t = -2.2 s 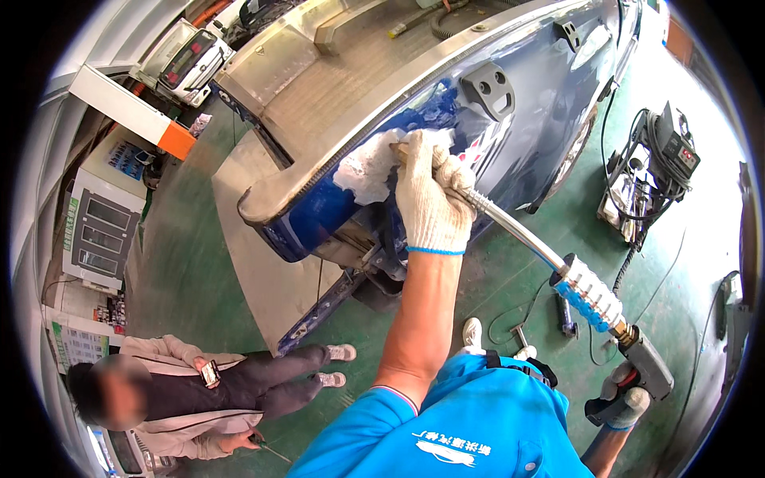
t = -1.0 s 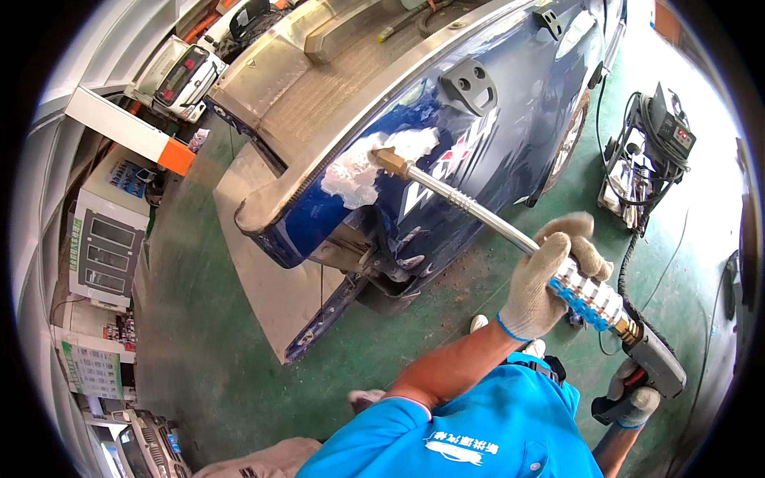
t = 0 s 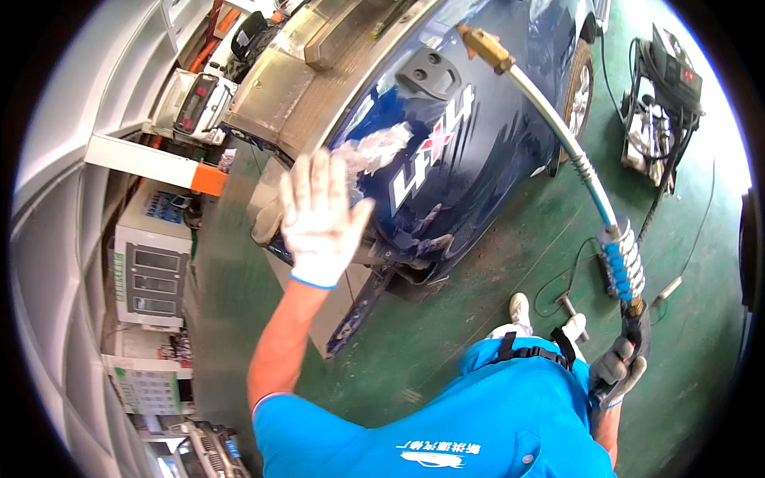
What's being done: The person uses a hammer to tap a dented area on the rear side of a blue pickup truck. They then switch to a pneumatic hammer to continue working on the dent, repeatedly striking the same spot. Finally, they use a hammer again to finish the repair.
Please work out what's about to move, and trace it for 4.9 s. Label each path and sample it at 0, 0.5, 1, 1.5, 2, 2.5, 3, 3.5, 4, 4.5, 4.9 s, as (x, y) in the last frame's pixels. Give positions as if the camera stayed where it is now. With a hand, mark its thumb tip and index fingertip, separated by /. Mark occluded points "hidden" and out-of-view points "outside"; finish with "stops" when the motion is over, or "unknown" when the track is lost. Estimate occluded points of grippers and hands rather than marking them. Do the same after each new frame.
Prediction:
slide hammer dent puller with pistol grip: (610, 225) (603, 213) (602, 265) (599, 256) (504, 264) (504, 262) (507, 263) (500, 258) (493, 274) (584, 246) (596, 250)
left hand: (368, 203)/(343, 154) (375, 166)/(374, 105) (347, 207)/(349, 150) (361, 237)/(351, 185) (441, 199)/(460, 192) (441, 198)/(458, 192) (446, 208)/(467, 191) (474, 222)/(500, 206) (330, 143)/(349, 167) (401, 132)/(374, 77) (356, 196)/(354, 133)
right hand: (645, 356)/(629, 351) (611, 356)/(603, 324) (548, 388)/(559, 339) (570, 407)/(579, 363) (584, 419)/(576, 395) (588, 419)/(581, 394) (589, 428)/(589, 392) (587, 433)/(601, 383) (599, 411)/(617, 377) (579, 390)/(573, 352) (564, 381)/(567, 335)

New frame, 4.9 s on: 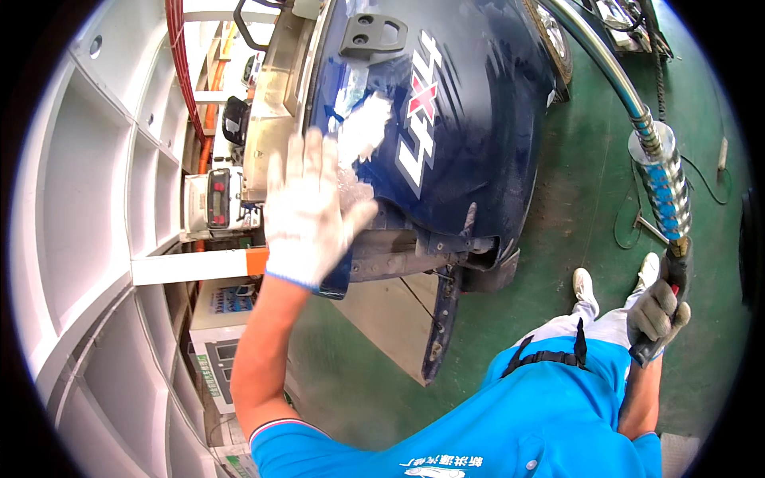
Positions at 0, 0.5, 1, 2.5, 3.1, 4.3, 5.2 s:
slide hammer dent puller with pistol grip: (646, 129) (655, 160) (582, 191) (559, 195) (552, 210) (633, 145) (708, 173)
left hand: (366, 197)/(327, 134) (364, 185)/(330, 133) (472, 187)/(446, 141) (459, 127)/(491, 112) (297, 154)/(330, 172) (385, 105)/(340, 51) (394, 226)/(363, 164)
right hand: (685, 304)/(667, 247) (683, 321)/(670, 283) (702, 337)/(678, 324) (701, 362)/(726, 265) (702, 305)/(720, 282) (679, 319)/(670, 264) (689, 342)/(688, 279)

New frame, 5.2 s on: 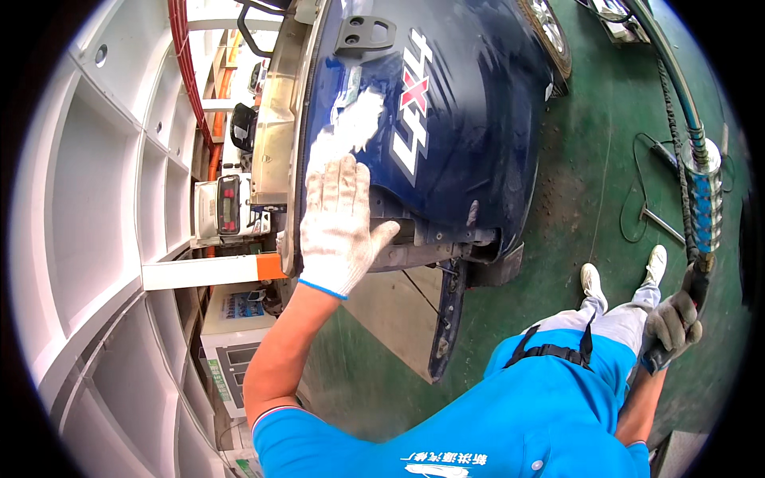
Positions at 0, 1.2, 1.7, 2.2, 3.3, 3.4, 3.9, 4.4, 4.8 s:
slide hammer dent puller with pistol grip: (698, 146) (550, 169) (553, 168) (560, 166) (543, 157) (553, 157) (549, 167) (549, 163) (558, 161)
left hand: (389, 220)/(356, 161) (432, 112)/(451, 107) (432, 113)/(449, 108) (514, 115)/(535, 103) (337, 121)/(361, 137) (344, 114)/(367, 121) (376, 110)/(393, 106) (377, 109)/(392, 106) (464, 93)/(488, 87)
right hand: (696, 322)/(689, 257) (714, 322)/(698, 284) (718, 323)/(703, 290) (725, 328)/(715, 255) (731, 323)/(719, 249) (738, 283)/(715, 259) (714, 308)/(695, 282) (721, 312)/(704, 278) (719, 313)/(702, 252)

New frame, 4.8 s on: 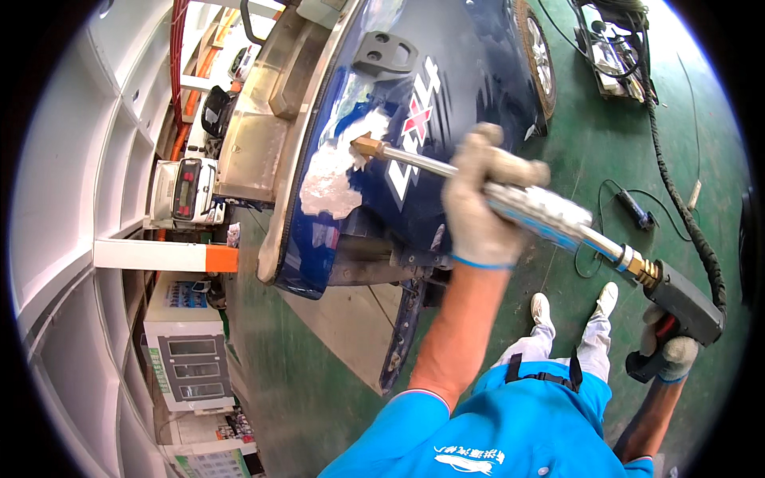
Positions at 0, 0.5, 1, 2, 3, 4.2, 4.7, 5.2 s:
slide hammer dent puller with pistol grip: (544, 215) (542, 206) (564, 202) (652, 162) (679, 169) (641, 138) (607, 162) (602, 168)
left hand: (479, 143)/(500, 140) (341, 127)/(367, 143) (365, 80)/(366, 70) (380, 213)/(371, 143) (361, 261)/(332, 206) (412, 135)/(370, 99) (406, 157)/(369, 117) (389, 219)/(345, 177)
right hand: (669, 350)/(656, 299) (672, 352)/(661, 298) (651, 328)/(629, 327) (652, 325)/(640, 266) (654, 332)/(652, 271) (680, 320)/(658, 259) (679, 314)/(660, 289) (689, 299)/(672, 298)

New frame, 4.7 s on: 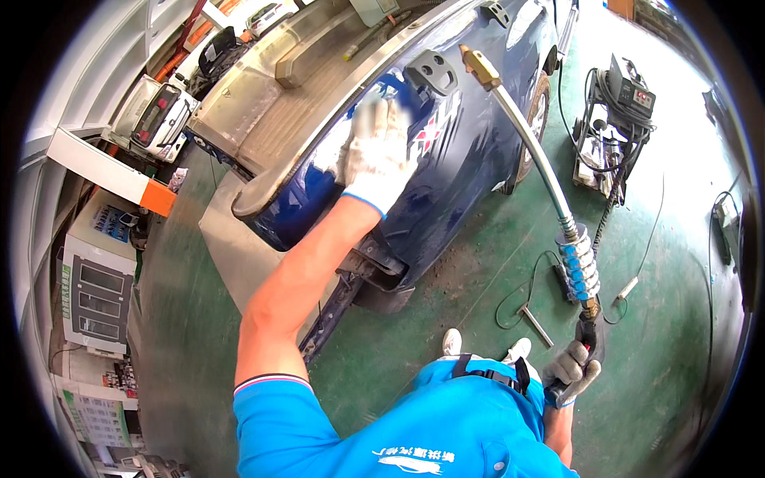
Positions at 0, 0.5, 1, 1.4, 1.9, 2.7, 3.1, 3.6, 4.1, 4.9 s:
slide hammer dent puller with pistol grip: (569, 227) (562, 231) (545, 231) (522, 238) (516, 231) (513, 229) (513, 227) (514, 226) (516, 224) (522, 233)
left hand: (412, 157)/(400, 111) (376, 201)/(360, 148) (389, 178)/(373, 127) (482, 184)/(491, 176) (476, 174)/(486, 171) (470, 170)/(478, 165) (469, 170)/(476, 164) (469, 170)/(478, 163) (474, 169)/(482, 162) (479, 164)/(497, 169)
right hand: (598, 359)/(585, 336) (609, 352)/(593, 348) (615, 349)/(596, 344) (607, 361)/(589, 346) (609, 356)/(592, 337) (608, 355)/(595, 331) (612, 352)/(596, 327) (614, 349)/(598, 321) (614, 351)/(598, 328) (611, 356)/(602, 312)

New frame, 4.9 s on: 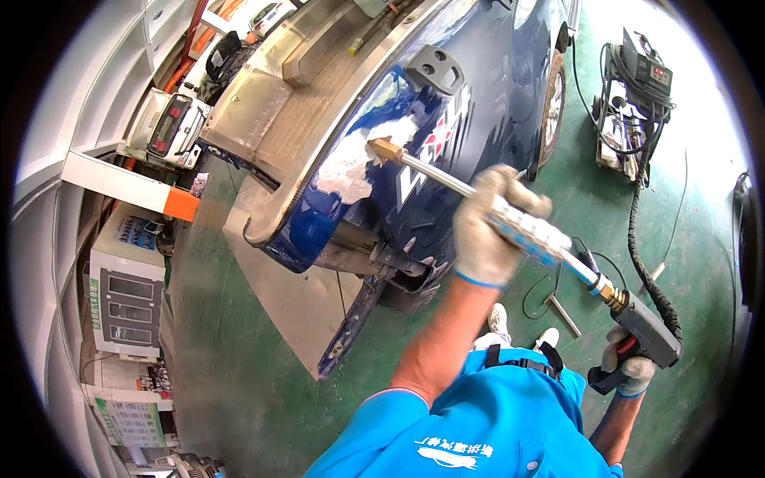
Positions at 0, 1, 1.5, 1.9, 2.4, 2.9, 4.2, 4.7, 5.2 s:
slide hammer dent puller with pistol grip: (538, 241) (546, 239) (537, 226) (536, 223) (539, 223) (549, 226) (576, 240) (560, 231) (597, 255)
left hand: (488, 172)/(508, 176) (380, 131)/(398, 137) (391, 127)/(394, 128) (391, 127)/(398, 126) (389, 126)/(398, 127) (516, 165)/(526, 159) (422, 209)/(390, 163) (339, 221)/(339, 167) (356, 212)/(352, 155)
right hand: (629, 367)/(623, 317) (638, 368)/(633, 324) (633, 356)/(630, 313) (634, 355)/(627, 318) (640, 355)/(631, 315) (640, 357)/(637, 307) (626, 358)/(609, 358) (601, 363)/(584, 324) (576, 392)/(575, 346)

